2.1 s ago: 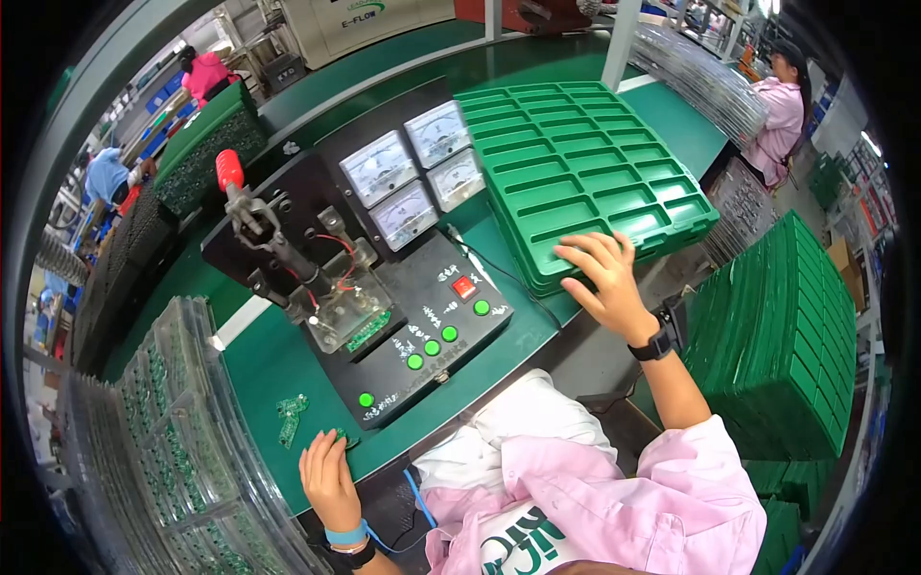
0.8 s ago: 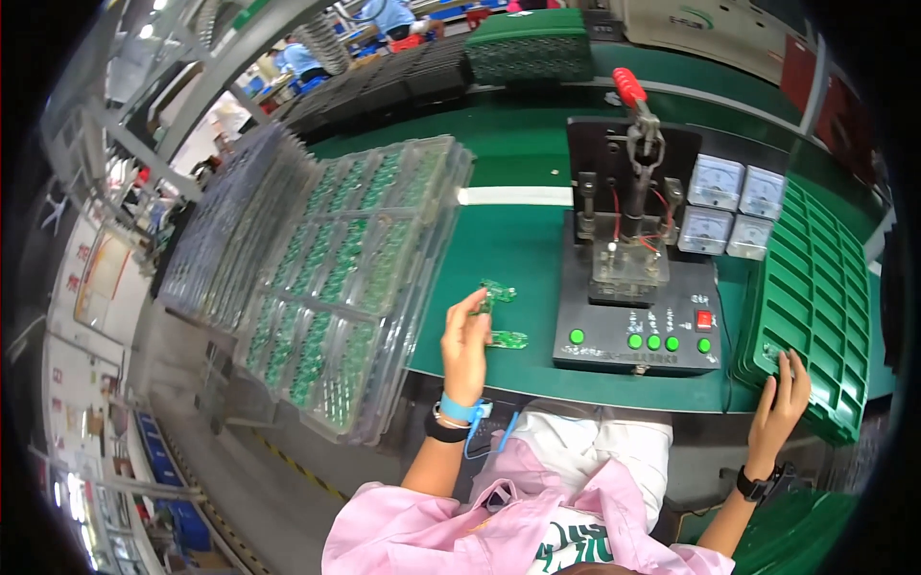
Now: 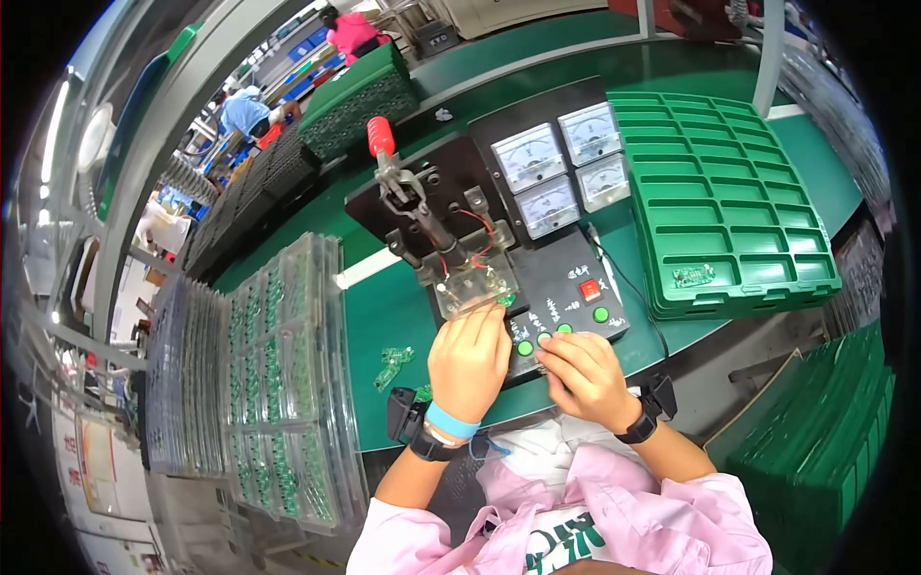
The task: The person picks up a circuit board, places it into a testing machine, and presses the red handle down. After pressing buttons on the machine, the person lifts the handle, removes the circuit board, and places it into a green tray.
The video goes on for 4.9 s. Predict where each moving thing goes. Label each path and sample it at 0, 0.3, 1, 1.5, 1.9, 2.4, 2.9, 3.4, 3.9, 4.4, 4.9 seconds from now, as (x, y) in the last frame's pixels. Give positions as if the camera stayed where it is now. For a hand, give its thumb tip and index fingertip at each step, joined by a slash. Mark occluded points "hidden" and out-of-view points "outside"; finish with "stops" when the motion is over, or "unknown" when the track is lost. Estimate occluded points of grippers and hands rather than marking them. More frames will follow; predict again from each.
red clamp handle: (380, 138) (380, 138) (402, 270) (449, 267) (449, 267) (349, 106) (388, 134) (388, 134) (388, 134) (388, 134) (446, 247)
green circuit board: (499, 300) (509, 296) (491, 308) (491, 308) (491, 308) (491, 308) (494, 306) (697, 240) (695, 251) (700, 245) (700, 245)
green circuit board: (386, 377) (386, 377) (386, 377) (386, 377) (386, 377) (386, 377) (392, 363) (449, 324) (495, 298) (500, 298) (489, 308)
left hand: (505, 328)/(499, 306) (523, 340)/(509, 311) (442, 351)/(396, 294) (451, 368)/(439, 333) (476, 359)/(443, 292) (481, 364)/(443, 301) (398, 372)/(390, 355) (422, 349)/(424, 331) (507, 340)/(495, 297) (518, 364)/(512, 324) (499, 329)/(483, 268)
right hand: (555, 372)/(544, 352) (554, 373)/(545, 351) (543, 374)/(526, 356) (558, 382)/(541, 351) (560, 379)/(542, 347) (370, 236)/(311, 189) (518, 315)/(508, 305) (690, 252)/(694, 247) (679, 283)/(684, 254) (540, 371)/(534, 349) (563, 367)/(548, 349)

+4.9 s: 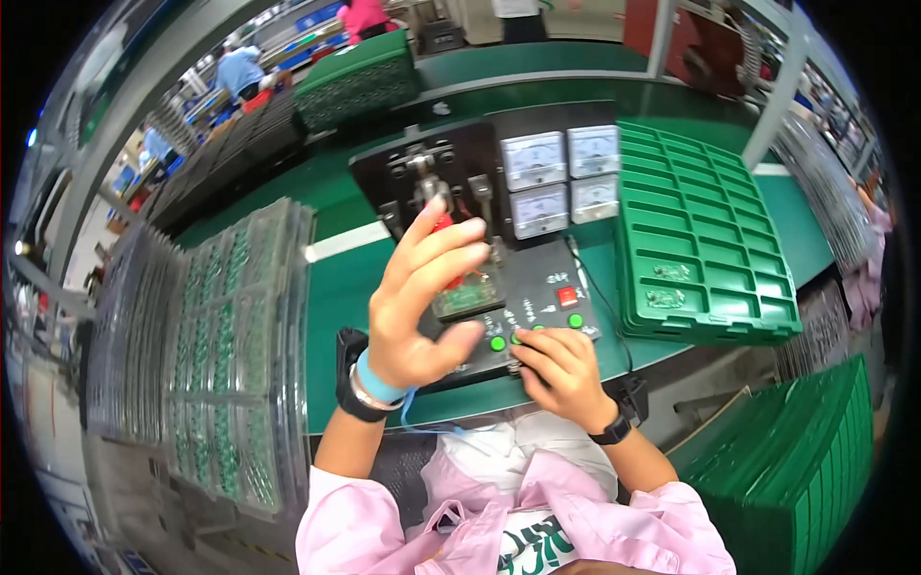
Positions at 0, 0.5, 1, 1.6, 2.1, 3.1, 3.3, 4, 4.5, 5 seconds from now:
red clamp handle: (445, 230) (449, 249) (449, 249) (413, 106) (400, 110) stops
green circuit board: (466, 299) (466, 299) (466, 299) (466, 299) (472, 303) (661, 243) stops
green circuit board: (355, 341) (355, 341) hidden hidden (371, 338) (471, 297) stops
left hand: (485, 319)/(483, 254) (426, 365)/(422, 344) (443, 345)/(415, 274) (434, 348)/(406, 283) (365, 343)/(365, 335) (460, 330)/(458, 297) (479, 342)/(469, 292) (488, 350)/(471, 298) stops
right hand: (527, 371)/(515, 351) (536, 381)/(529, 360) (520, 390)/(511, 354) (404, 157)/(379, 100) (483, 324)/(472, 307) (617, 307)/(617, 300) (527, 367)/(532, 354) (694, 348)/(659, 400) (693, 395)/(669, 405) (679, 397)/(660, 405)

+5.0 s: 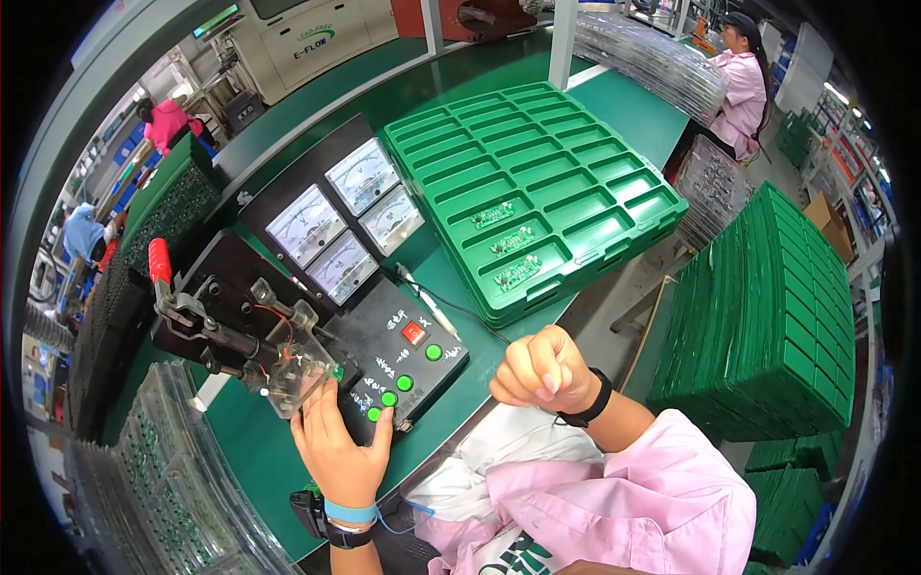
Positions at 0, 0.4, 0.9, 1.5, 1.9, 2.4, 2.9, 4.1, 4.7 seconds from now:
green circuit board: (334, 375) (331, 376) (329, 384) (329, 384) (329, 384) (329, 384) (329, 384) (324, 380) (485, 201)
green circuit board: hidden hidden hidden hidden hidden hidden hidden (288, 487) (327, 381)
left hand: (385, 411)/(329, 377) (395, 413)/(334, 371) (355, 425)/(305, 382) (307, 443)/(245, 413) (321, 452)/(276, 425) (346, 449)/(282, 393) (352, 450)/(294, 390) (290, 487)/(283, 475) (327, 413)/(324, 383)
right hand: (573, 377)/(560, 391) (559, 382)/(549, 392) (568, 390)/(560, 400) (450, 419)/(442, 408) (420, 421)/(398, 410) (419, 423)/(399, 412) (363, 412)/(337, 382) (344, 398)/(347, 389) (494, 208)/(487, 200)

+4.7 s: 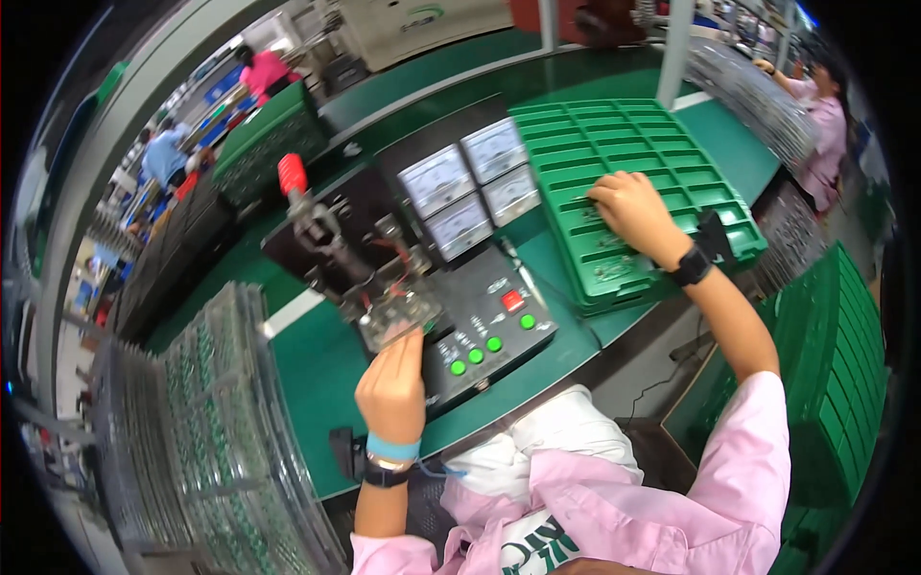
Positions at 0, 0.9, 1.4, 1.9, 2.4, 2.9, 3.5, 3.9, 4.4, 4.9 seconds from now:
red clamp handle: (292, 175) (296, 231) (373, 306) (373, 306) (384, 299) (291, 174) stops
green circuit board: (417, 329) (417, 334) (417, 337) (417, 337) (417, 337) (417, 337) (434, 309) (438, 338) (444, 378) (461, 373)
left hand: (406, 362)/(412, 332) (468, 399)/(428, 361) (444, 416)/(401, 392) (444, 418)/(406, 396) (444, 413)/(414, 390) (406, 485)/(379, 462) (221, 540)/(202, 523) (271, 564)/(237, 512) (269, 544)/(241, 503) (277, 548)/(254, 530)
right hand: (597, 208)/(592, 199) (321, 298)/(294, 187) (508, 394)/(493, 364) (480, 400)/(462, 366) (383, 365)/(333, 342) (447, 358)/(420, 352) (450, 324)/(428, 317) (449, 351)/(432, 349) (467, 360)/(451, 359) (486, 350)/(470, 351)

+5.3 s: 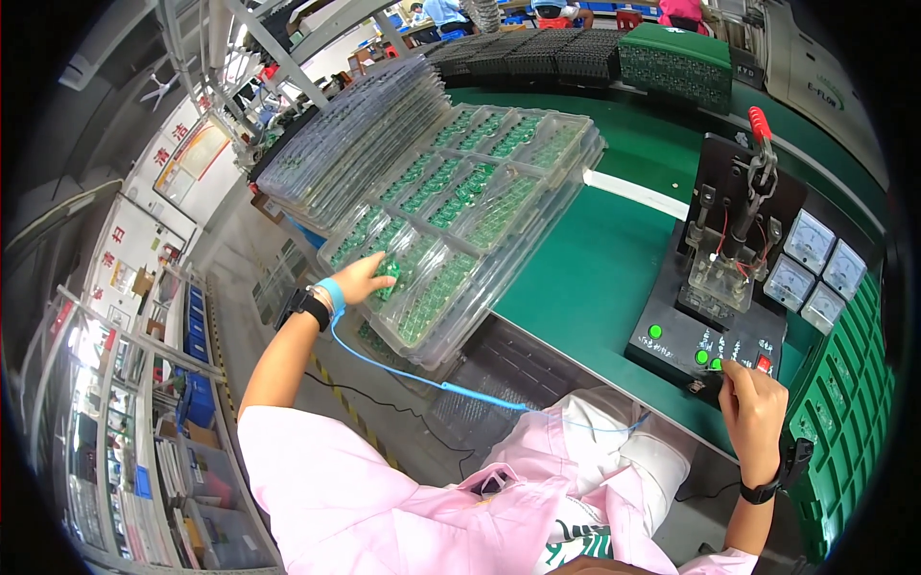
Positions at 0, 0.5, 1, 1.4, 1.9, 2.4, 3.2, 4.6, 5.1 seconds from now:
green circuit board: (715, 371) (759, 387) (848, 340) hidden hidden hidden (848, 349) stops
handful of green circuit boards: (387, 275) (588, 274) (605, 269) (601, 273) (601, 273) (601, 273) (601, 273) hidden hidden
left hand: (393, 281)/(382, 253) (567, 288)/(576, 269) (591, 284)/(608, 249) (449, 199)/(457, 172) (439, 214)/(469, 177) (445, 207)/(480, 172) (432, 209)/(434, 199) (496, 145)/(499, 120) (462, 166)/(471, 152)
right hand: (731, 377)/(731, 368) (771, 400)/(773, 391) (852, 352)/(854, 355) (848, 361)/(849, 360) (763, 398)/(767, 386) (716, 395)/(723, 381) (707, 382)/(714, 375) (707, 391)/(713, 381) (709, 396)/(713, 385)

